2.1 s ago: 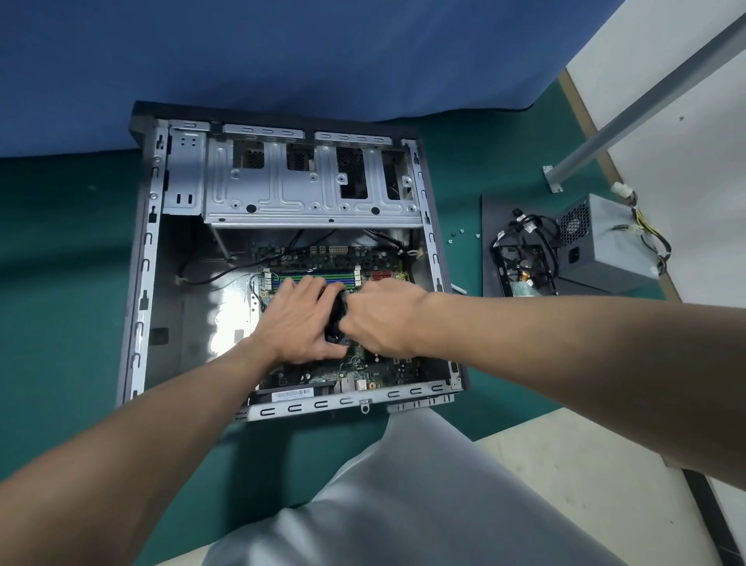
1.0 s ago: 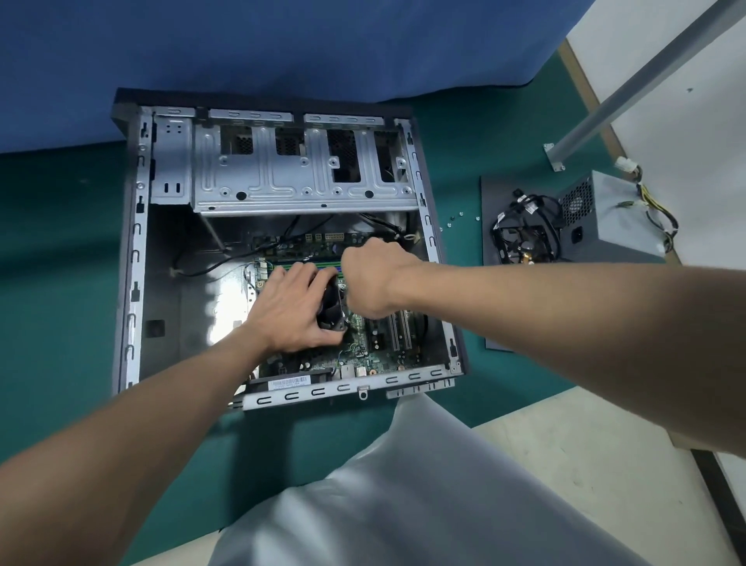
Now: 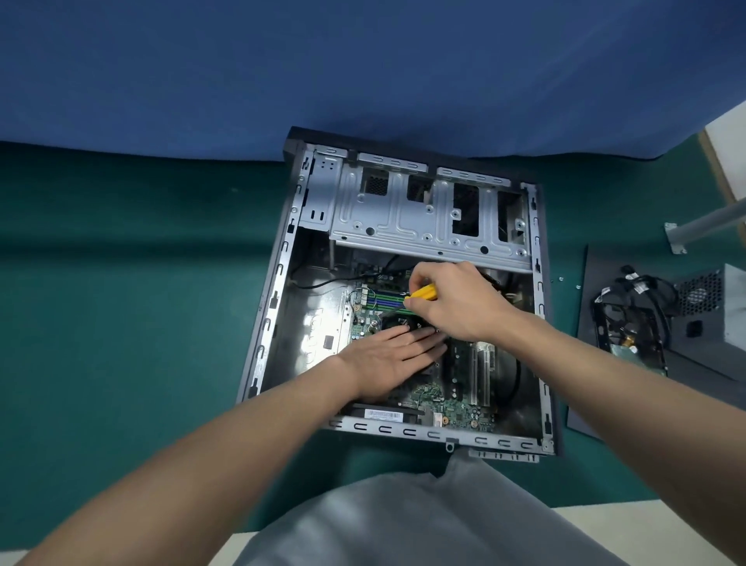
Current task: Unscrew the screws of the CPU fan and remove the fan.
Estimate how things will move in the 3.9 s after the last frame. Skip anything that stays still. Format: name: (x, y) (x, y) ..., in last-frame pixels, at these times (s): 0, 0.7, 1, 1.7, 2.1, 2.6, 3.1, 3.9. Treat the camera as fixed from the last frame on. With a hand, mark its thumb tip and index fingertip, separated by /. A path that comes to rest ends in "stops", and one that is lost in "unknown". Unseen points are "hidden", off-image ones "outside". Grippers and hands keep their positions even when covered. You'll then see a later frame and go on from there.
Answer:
yellow-handled screwdriver: (420, 295) (406, 297) (409, 294) hidden hidden (377, 310) hidden hidden
left hand: (403, 360)/(445, 338) (394, 363)/(444, 338) (393, 364)/(444, 338) (384, 365)/(445, 338) (387, 364)/(445, 338) (390, 363)/(446, 341) (418, 371)/(450, 353) (416, 369)/(451, 354)
right hand: (405, 297)/(412, 297) (393, 301)/(401, 303) (394, 299)/(403, 300) (385, 284)/(398, 299) (380, 290)/(391, 302) (376, 295)/(391, 301) (377, 293)/(393, 305) (371, 298)/(392, 304)

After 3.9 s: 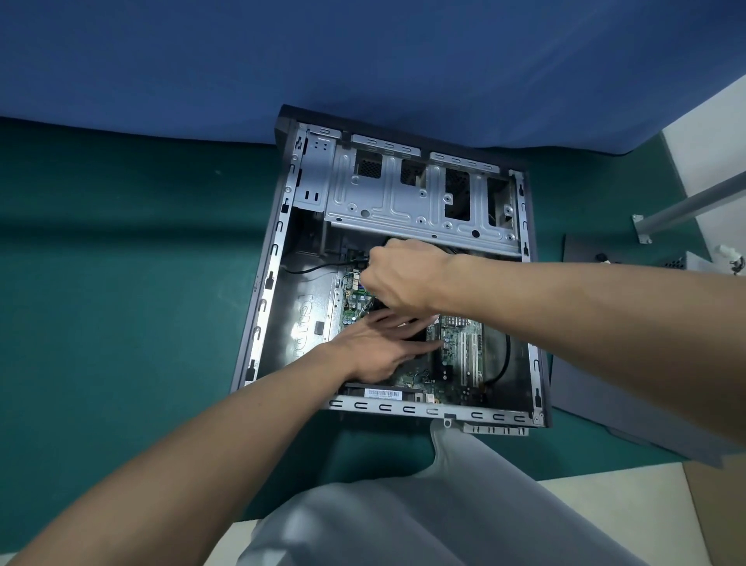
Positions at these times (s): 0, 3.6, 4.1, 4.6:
right hand: (368, 279)/(391, 283) (365, 293)/(384, 289) (377, 282)/(390, 296) (384, 279)/(394, 295)

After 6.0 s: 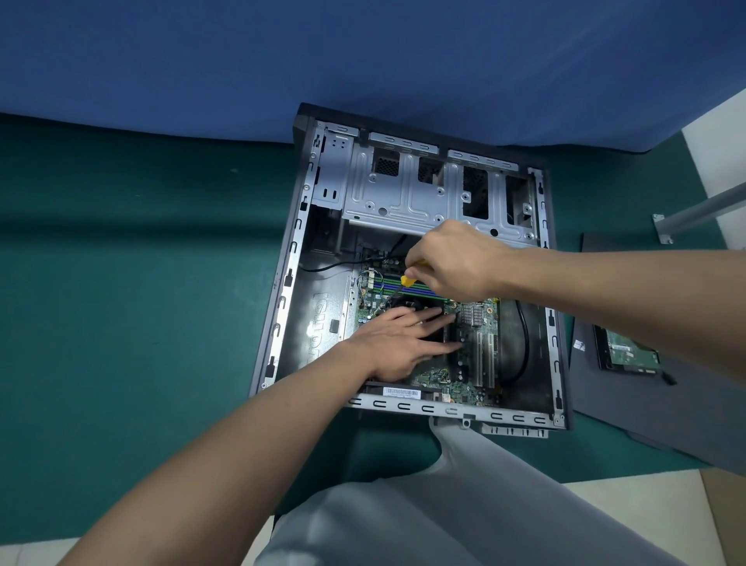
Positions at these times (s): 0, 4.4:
left hand: (434, 349)/(464, 337) (428, 343)/(453, 319)

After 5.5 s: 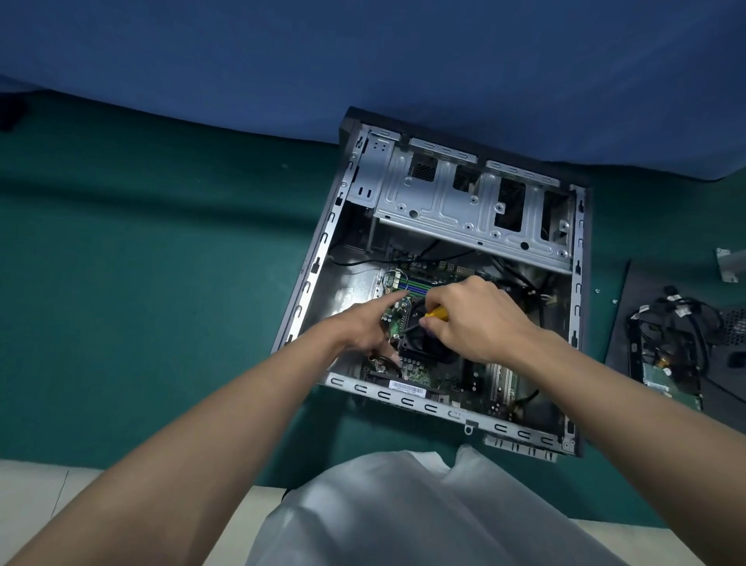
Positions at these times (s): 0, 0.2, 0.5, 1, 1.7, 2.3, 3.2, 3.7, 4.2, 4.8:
left hand: (396, 362)/(403, 293) (397, 363)/(408, 295) (404, 352)/(410, 294) (385, 339)/(400, 321) (396, 361)/(406, 310) (385, 358)/(404, 305) (384, 359)/(393, 331) (383, 354)/(400, 314) (385, 354)/(407, 308) (385, 354)/(389, 333)
right hand: (417, 314)/(429, 316) (414, 316)/(423, 316) (412, 315)/(414, 306) (406, 313)/(412, 321) (407, 308)/(417, 314) (409, 306)/(420, 314) (387, 310)/(403, 321) (409, 310)/(416, 319) (402, 303)/(416, 320) (381, 317)/(397, 315)

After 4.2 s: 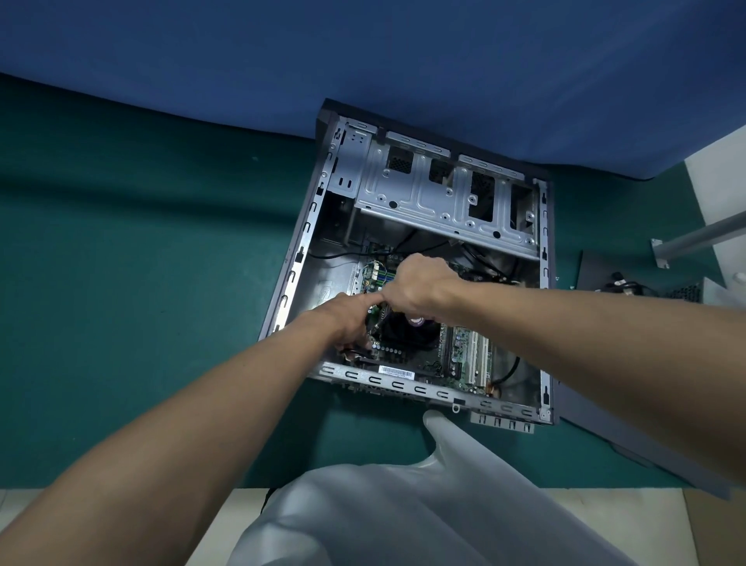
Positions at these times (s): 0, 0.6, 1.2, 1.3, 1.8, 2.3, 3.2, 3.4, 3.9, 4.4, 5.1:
left hand: (368, 344)/(387, 298) (368, 345)/(370, 324) (367, 343)/(370, 328) (367, 343)/(369, 330) (368, 345)/(382, 302) (367, 343)/(389, 291) (368, 348)/(373, 321) (369, 347)/(368, 322) (368, 346)/(374, 320) (371, 344)/(380, 307) (369, 342)/(388, 292)
right hand: (387, 291)/(402, 306) (368, 304)/(383, 302) (364, 320)/(382, 319) (370, 303)/(381, 309) (392, 300)/(409, 310) (398, 301)/(402, 312) (380, 300)/(390, 310) (379, 293)/(393, 300) (382, 300)/(398, 313) (393, 299)/(402, 314) (399, 304)/(403, 319)

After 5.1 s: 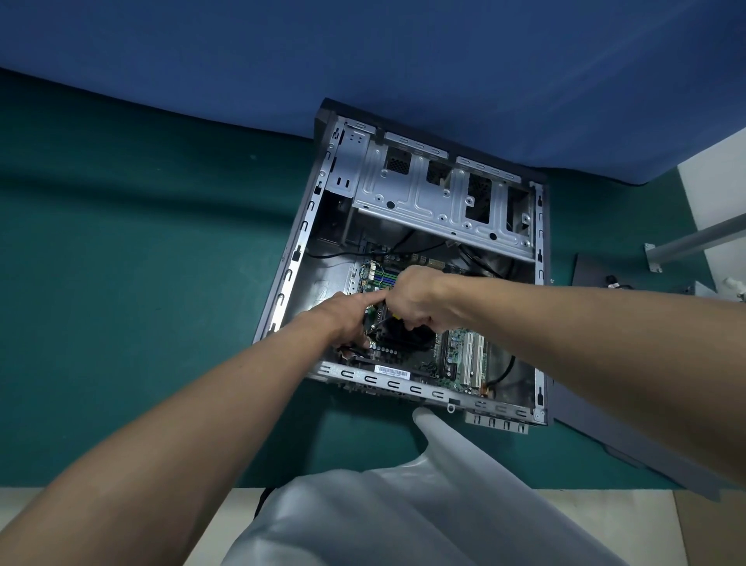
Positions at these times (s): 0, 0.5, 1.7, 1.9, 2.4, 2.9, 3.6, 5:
yellow-handled screwdriver: hidden hidden (438, 293) (415, 308) (413, 290) (418, 311) (365, 274) (417, 323)
black CPU fan with heatsink: (410, 324) (410, 324) (410, 324) (409, 319) (411, 307) (424, 320) stops
left hand: (365, 342)/(384, 292) (365, 344)/(383, 301) (356, 323)/(361, 311) (343, 323)/(354, 300) (360, 322)/(358, 313) (366, 322)/(357, 325) (369, 323)/(364, 311) (369, 322)/(362, 319)
right hand: (395, 304)/(399, 319) (382, 303)/(403, 307) (432, 302)/(438, 285) (391, 343)/(410, 270) (408, 334)/(416, 275) (408, 346)/(426, 283) (357, 283)/(363, 278) (409, 352)/(423, 296)

